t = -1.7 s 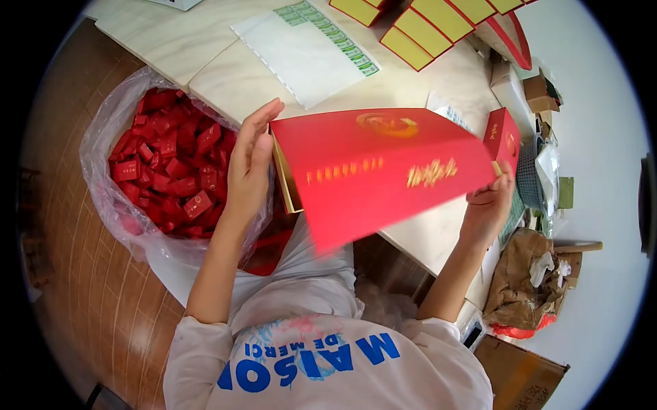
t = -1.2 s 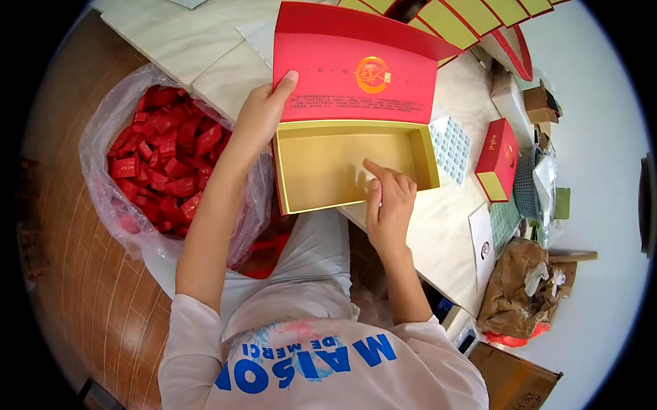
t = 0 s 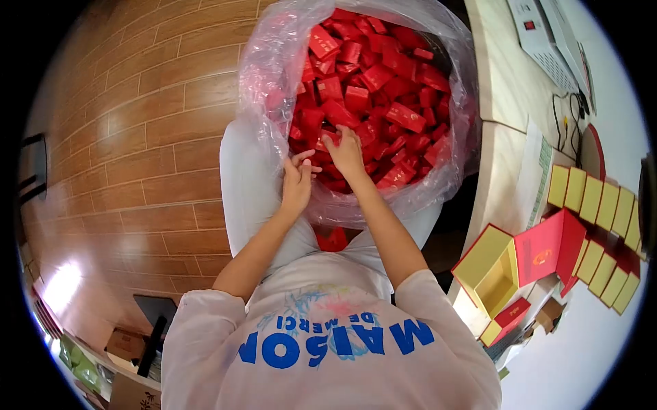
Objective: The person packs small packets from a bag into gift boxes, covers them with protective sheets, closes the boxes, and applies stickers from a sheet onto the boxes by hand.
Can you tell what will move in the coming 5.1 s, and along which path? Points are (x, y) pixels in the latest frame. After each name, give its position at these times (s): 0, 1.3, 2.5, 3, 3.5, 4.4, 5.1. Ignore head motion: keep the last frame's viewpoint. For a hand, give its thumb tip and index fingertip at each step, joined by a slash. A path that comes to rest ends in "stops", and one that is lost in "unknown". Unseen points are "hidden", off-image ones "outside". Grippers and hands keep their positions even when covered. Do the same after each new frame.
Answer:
red gift box with gold interior: (505, 266) (505, 266) (505, 266) (505, 266) (505, 266) (512, 272) (523, 254)
bunch of red packets: hidden (296, 183) (339, 207) (293, 189) (286, 199) (505, 238) (508, 274)
left hand: (305, 158)/(302, 155) (304, 162)/(306, 158) (349, 182)/(356, 188) (301, 184)/(304, 175) (292, 195)/(297, 182) (526, 256)/(532, 191) (525, 279)/(539, 253)
right hand: (326, 137)/(338, 127) (363, 177)/(364, 168) (386, 193)/(388, 177) (337, 201)/(331, 189) (357, 153)/(358, 151) (503, 290)/(514, 285) (538, 277)/(538, 260)

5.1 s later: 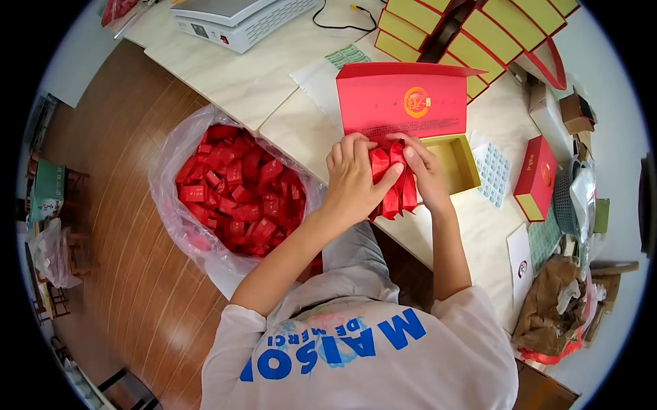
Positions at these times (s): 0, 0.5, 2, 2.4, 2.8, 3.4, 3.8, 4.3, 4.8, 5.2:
bunch of red packets: (390, 179) (386, 188) hidden hidden (369, 186) stops
bunch of red packets: hidden hidden hidden hidden (259, 203) (246, 257) (275, 319) (241, 287) stops
left hand: (395, 167)/(371, 137) (378, 161)/(365, 151) (210, 280)/(191, 274) (207, 276)/(197, 267) (216, 267)/(208, 260) (221, 253)/(232, 250) (262, 292)/(268, 280) (233, 284)/(239, 271) (223, 287)/(226, 275) (221, 281)/(234, 270)
right hand: (402, 148)/(390, 137) (388, 160)/(381, 146) (195, 227)/(209, 202) (211, 225)/(210, 210) (252, 206)/(253, 198) (241, 257)/(230, 249) (263, 317)/(249, 324) (243, 274)/(223, 254) (232, 261)/(238, 251) (241, 221)/(244, 220)

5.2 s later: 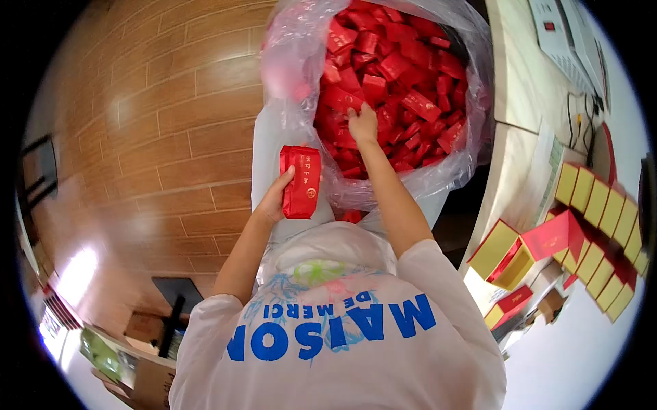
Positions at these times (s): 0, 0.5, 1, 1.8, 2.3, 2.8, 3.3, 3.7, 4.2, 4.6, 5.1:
bunch of red packets: (300, 182) (366, 203) (504, 292) (513, 278) (505, 273) (508, 265) stops
left hand: (290, 165)/(307, 159) (377, 192)/(369, 163) (510, 296)/(537, 257) (529, 271)/(532, 257) (521, 262)/(533, 254) outside outside outside outside outside outside
right hand: (347, 110)/(349, 109) (398, 186)/(397, 179) (518, 292)/(538, 269) (529, 274)/(531, 259) (516, 264)/(534, 255) (525, 265)/(533, 259) (526, 267)/(529, 261) stops

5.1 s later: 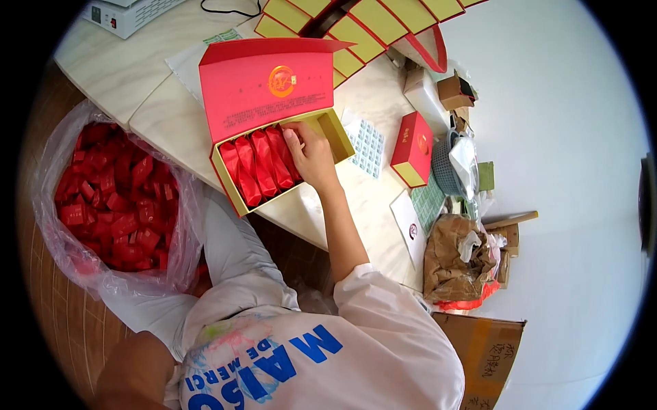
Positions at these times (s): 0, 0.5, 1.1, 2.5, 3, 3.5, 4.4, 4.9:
bunch of red packets: hidden hidden hidden hidden (134, 259) (132, 283) (134, 295) (132, 298)
left hand: outside (244, 220)/(221, 175) (222, 223)/(201, 187) (112, 268)/(113, 254) (143, 261)/(125, 250) (129, 277)/(138, 263) (141, 280)/(129, 277) (146, 282)/(122, 280)
right hand: (287, 132)/(288, 129) (302, 123)/(293, 132) (244, 143)/(271, 117) (98, 214)/(106, 202) (148, 242)/(140, 221) (148, 263)/(131, 263) (157, 292)/(143, 276) (161, 251)/(144, 230)

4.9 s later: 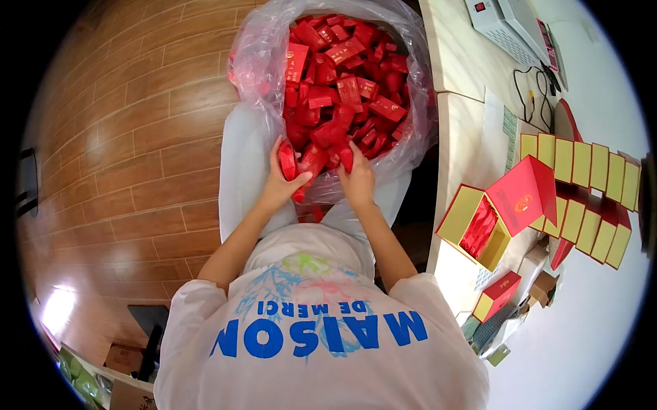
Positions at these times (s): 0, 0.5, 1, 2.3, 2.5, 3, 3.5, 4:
bunch of red packets: (291, 169) (287, 175) (274, 176) (501, 256) (495, 255) (490, 250) (491, 243) (491, 243)
left hand: (308, 172)/(280, 139) (300, 175)/(275, 145) (282, 166)/(279, 153) (509, 250)/(513, 230) (509, 242)/(507, 230) (502, 232)/(514, 224) (372, 188)/(376, 186) (290, 162)/(296, 158)
right hand: (338, 170)/(349, 144) (314, 159)/(309, 143) (338, 155)/(342, 147) (517, 248)/(513, 234) (511, 244)/(507, 231) (502, 239)/(507, 236) (479, 251)/(475, 249) (335, 137)/(352, 122)

